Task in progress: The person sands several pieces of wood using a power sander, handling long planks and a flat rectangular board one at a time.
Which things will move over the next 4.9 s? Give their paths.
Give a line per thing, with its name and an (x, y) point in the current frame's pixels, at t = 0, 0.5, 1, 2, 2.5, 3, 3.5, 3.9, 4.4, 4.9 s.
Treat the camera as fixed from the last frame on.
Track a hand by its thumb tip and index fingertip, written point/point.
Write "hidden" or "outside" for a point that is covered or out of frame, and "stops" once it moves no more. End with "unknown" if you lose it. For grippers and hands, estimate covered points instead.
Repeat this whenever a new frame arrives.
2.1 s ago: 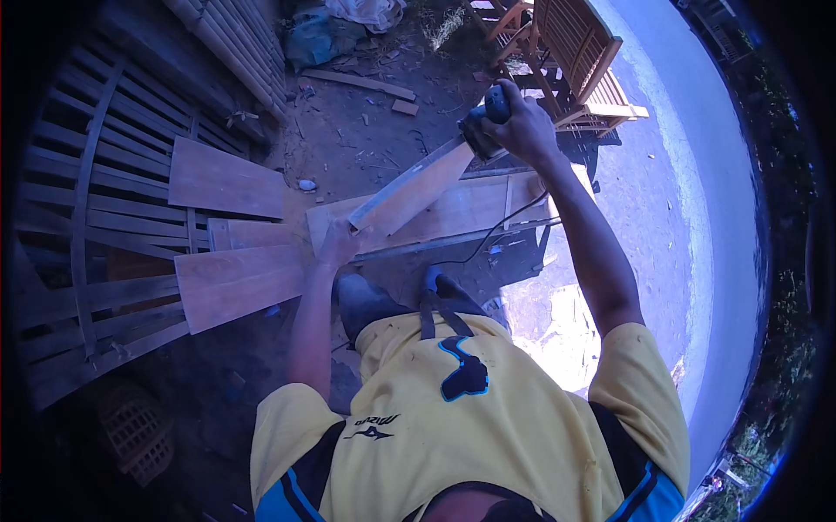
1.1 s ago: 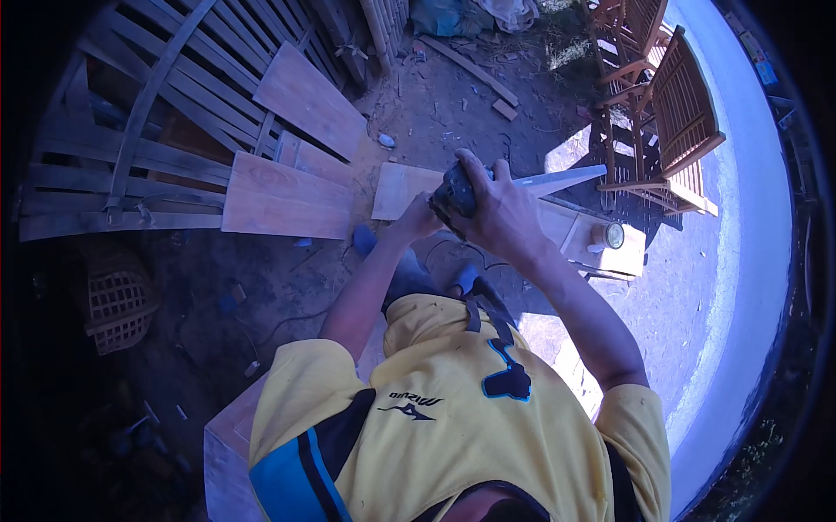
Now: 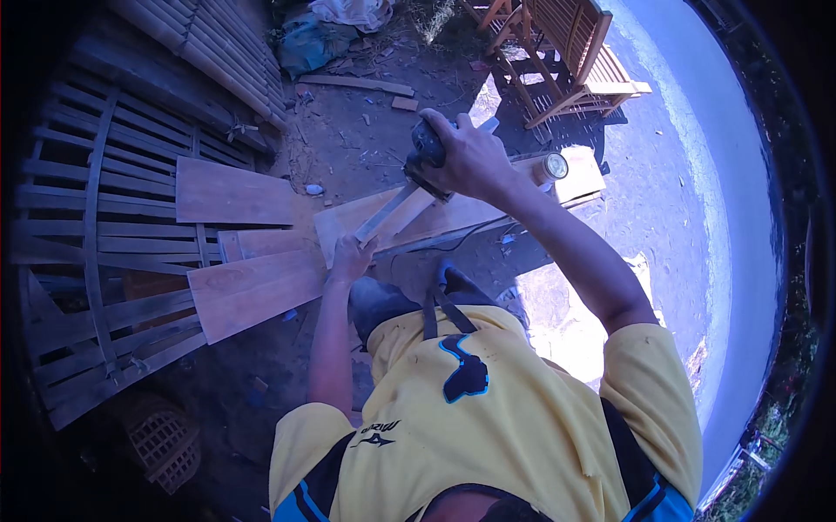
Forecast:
power sander: (427, 154) (393, 180) (554, 131) (543, 306) (559, 267) (498, 166) (417, 192) (500, 156) (503, 152) (453, 182)
notched wooden board: (408, 204) (434, 168) (432, 179) (469, 166) (435, 196) (426, 206) (447, 192) (428, 205) (430, 204) (412, 207)
left hand: (375, 238)/(371, 231) (364, 240)/(356, 235) (375, 216)/(373, 198) (418, 176)/(413, 161) (366, 229)/(357, 216) (387, 231)/(380, 218) (379, 230)/(372, 219) (382, 225)/(375, 212) (378, 226)/(370, 213) (365, 232)/(369, 210)
right hand: (426, 167)/(428, 110) (395, 208)/(392, 151) (552, 132)/(578, 108) (545, 299)/(566, 296) (559, 267)/(586, 248) (496, 174)/(516, 137) (411, 217)/(418, 169) (497, 158)/(520, 126) (499, 156)/(521, 123) (446, 209)/(456, 166)

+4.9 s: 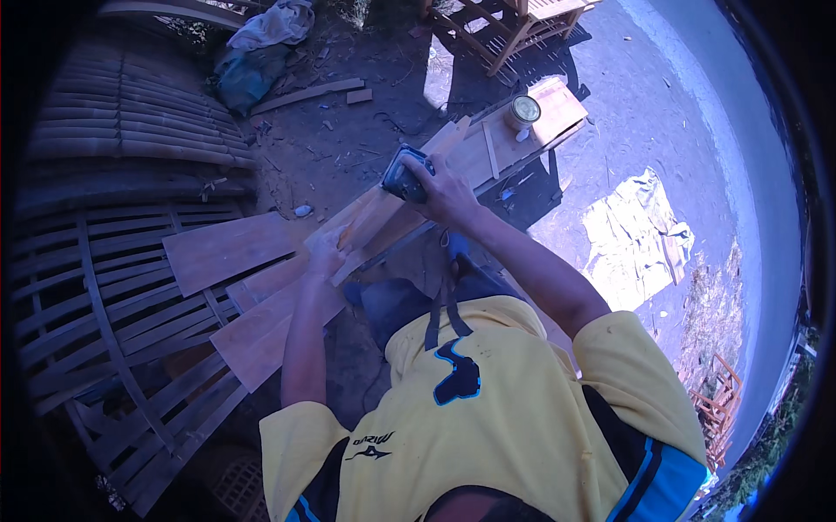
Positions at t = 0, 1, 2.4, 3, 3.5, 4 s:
power sander: (408, 175) (423, 156) (419, 145) (353, 232) (332, 256) (337, 254)
notched wooden board: (387, 206) (405, 207) (394, 205) (418, 161) (414, 171) (403, 176)
left hand: (349, 247)/(346, 225) (383, 243)/(368, 245) (366, 245)/(361, 234) (371, 246)/(368, 234) (373, 243)/(371, 234) (366, 239)/(363, 227)
right hand: (412, 203)/(403, 158) (414, 161)/(416, 125) (423, 152)/(410, 107) (369, 242)/(335, 209) (345, 264)/(310, 235) (354, 259)/(324, 224)

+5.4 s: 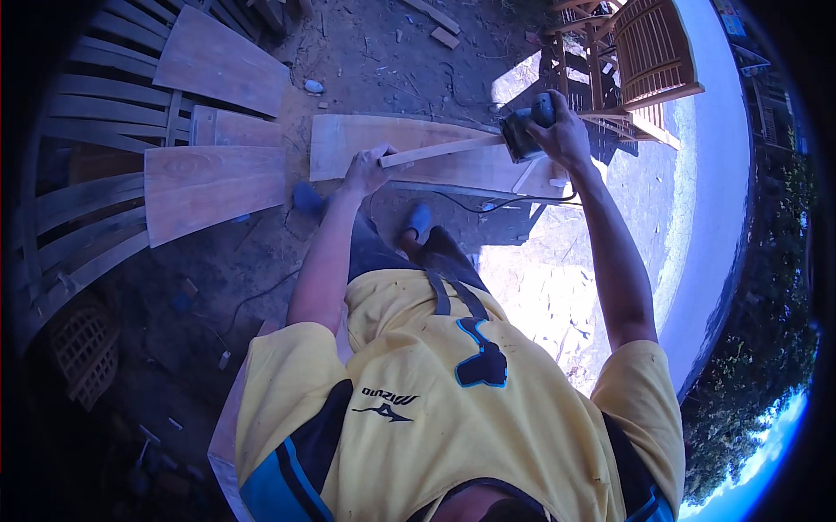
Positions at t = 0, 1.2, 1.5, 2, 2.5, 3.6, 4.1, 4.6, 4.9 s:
power sander: (526, 129) (413, 171) (524, 143) (439, 153) (494, 130) (535, 129) (407, 152) (545, 123) (504, 131)
notched wooden board: (444, 150) (470, 139) (448, 146) (490, 143) (434, 154) (437, 144) (465, 138) (451, 145) (440, 142)
left hand: (405, 164)/(395, 155) (392, 175)/(408, 156) (381, 168)/(399, 151) (390, 172)/(403, 158) (385, 173)/(401, 155) (378, 162)/(378, 154) (379, 159)/(381, 150) (398, 158)/(402, 142) (403, 154)/(405, 136)
right hand: (526, 122)/(547, 91) (411, 211)/(418, 161) (522, 152)/(554, 125) (435, 172)/(458, 121) (490, 140)/(517, 102) (527, 133)/(558, 106) (400, 171)/(412, 122) (536, 130)/(566, 107) (490, 146)/(523, 107)

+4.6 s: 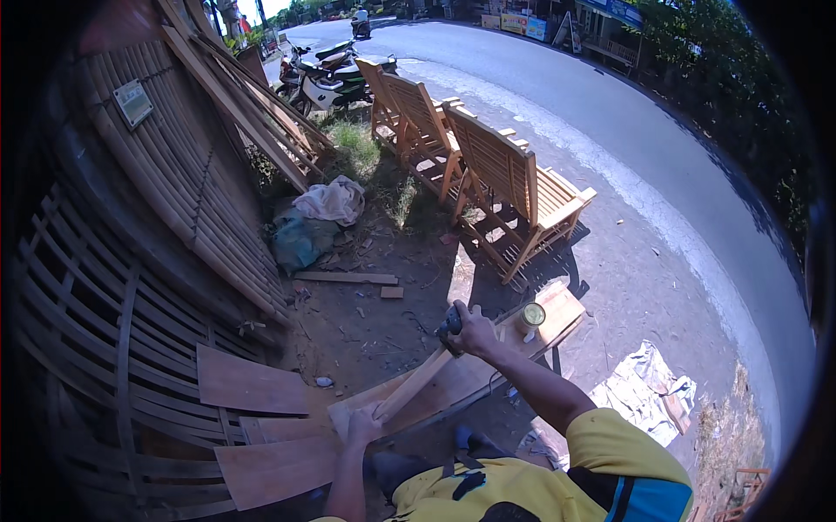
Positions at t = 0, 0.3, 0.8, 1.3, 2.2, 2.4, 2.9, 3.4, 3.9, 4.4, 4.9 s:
power sander: (451, 328) (427, 358) (410, 362) (512, 332) (537, 395) (507, 372) (485, 350) (483, 343) (487, 344) (515, 354) (487, 363)
notched wooden board: (415, 385) (411, 387) (431, 351) (432, 363) (454, 376) (426, 387) (433, 388) (431, 387) (431, 392) (428, 396) (426, 388)
left hand: (386, 416)/(383, 403) (391, 410)/(386, 397) (375, 401)/(366, 392) (398, 391)/(390, 380) (420, 384)/(421, 369) (416, 388)/(414, 378) (415, 393)/(414, 384) (416, 393)/(415, 387) (416, 394)/(415, 387) (413, 395)/(411, 387) (412, 392)/(408, 385)
right hand: (448, 338)/(455, 303) (427, 373)/(426, 333) (412, 375)/(407, 337) (501, 343)/(524, 316) (529, 401)/(555, 381) (503, 381)/(524, 354) (484, 358)/(498, 329) (480, 352)/(492, 321) (483, 355)/(495, 322) (525, 347)/(534, 338) (498, 351)/(496, 352)

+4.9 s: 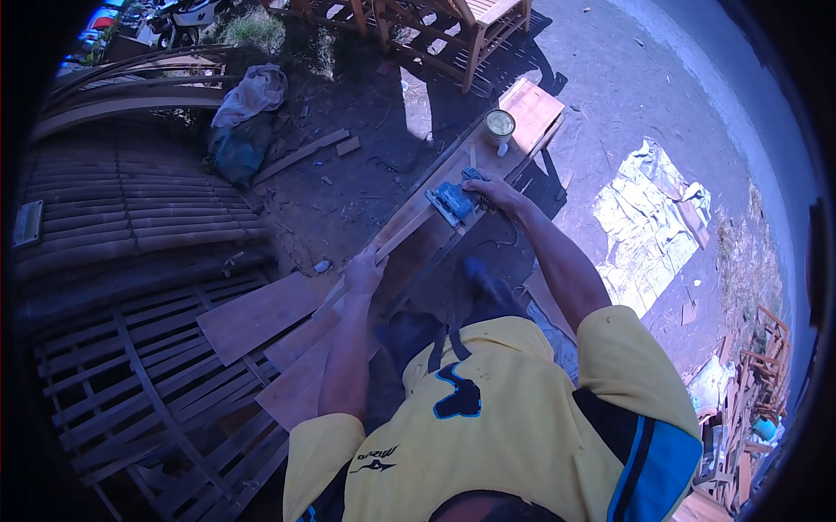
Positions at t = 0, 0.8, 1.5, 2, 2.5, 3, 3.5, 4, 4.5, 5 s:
power sander: (456, 200) (412, 198) (412, 182) (408, 195) (347, 239) (415, 180) (355, 239) (366, 236) (375, 231) (350, 257)
notched wooden board: (401, 245) (390, 253) (385, 237) (385, 242) (408, 214) (391, 241) (374, 259) (372, 263) (379, 268) (398, 226)
left hand: (387, 255)/(381, 248) (367, 259)/(359, 257) (355, 261)/(348, 261) (351, 272)/(339, 272) (347, 272)/(340, 271) (348, 275)/(337, 276) (339, 285)/(328, 284) (343, 284)/(336, 279) (344, 292)/(335, 288) (341, 291)/(331, 286)
right hand: (464, 184)/(464, 183) (409, 227)/(398, 183) (411, 205)/(405, 161) (391, 220)/(385, 179) (350, 260)/(335, 224) (406, 202)/(407, 155) (357, 257)/(340, 216) (369, 247)/(360, 202) (381, 242)/(368, 200) (364, 273)/(343, 234)

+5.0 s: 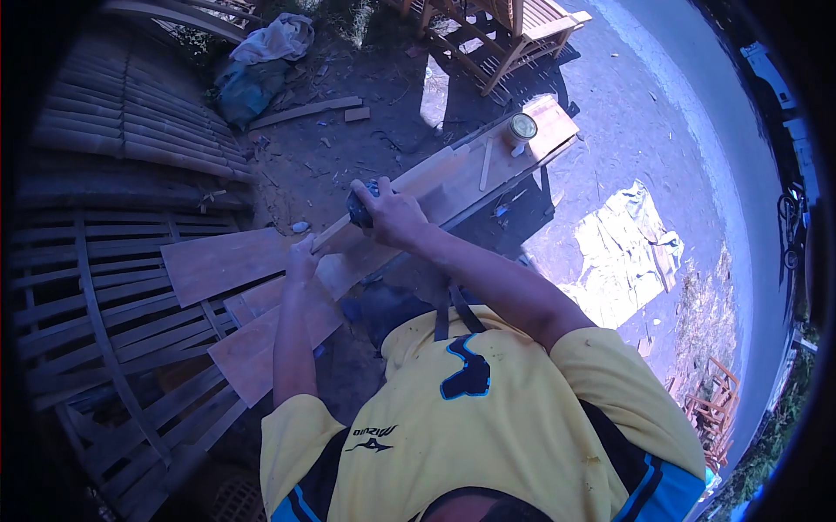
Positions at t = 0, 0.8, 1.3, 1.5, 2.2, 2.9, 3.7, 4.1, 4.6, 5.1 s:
power sander: (362, 205) (553, 244) (550, 275) (542, 265) (548, 258) (557, 260) (437, 184) (400, 188) (378, 191) (403, 180)
notched wooden board: (405, 193) (398, 215) (356, 202) (349, 209) (347, 216) (415, 240) (396, 241) stops
left hand: (330, 247)/(319, 241) (395, 218)/(386, 205) (317, 209)/(314, 211) (310, 217)/(309, 222) (342, 221)/(333, 212) (439, 276)/(439, 257) (417, 281)/(420, 258) (362, 267)/(337, 265) stops
right hand: (372, 225)/(363, 179) (552, 237)/(575, 223) (552, 270)/(572, 257) (545, 260)/(564, 243) (547, 257)/(566, 234) (557, 258)/(573, 236) (433, 188)/(446, 162) (399, 188)/(412, 163) (377, 199)/(382, 170) (398, 181)/(411, 156)

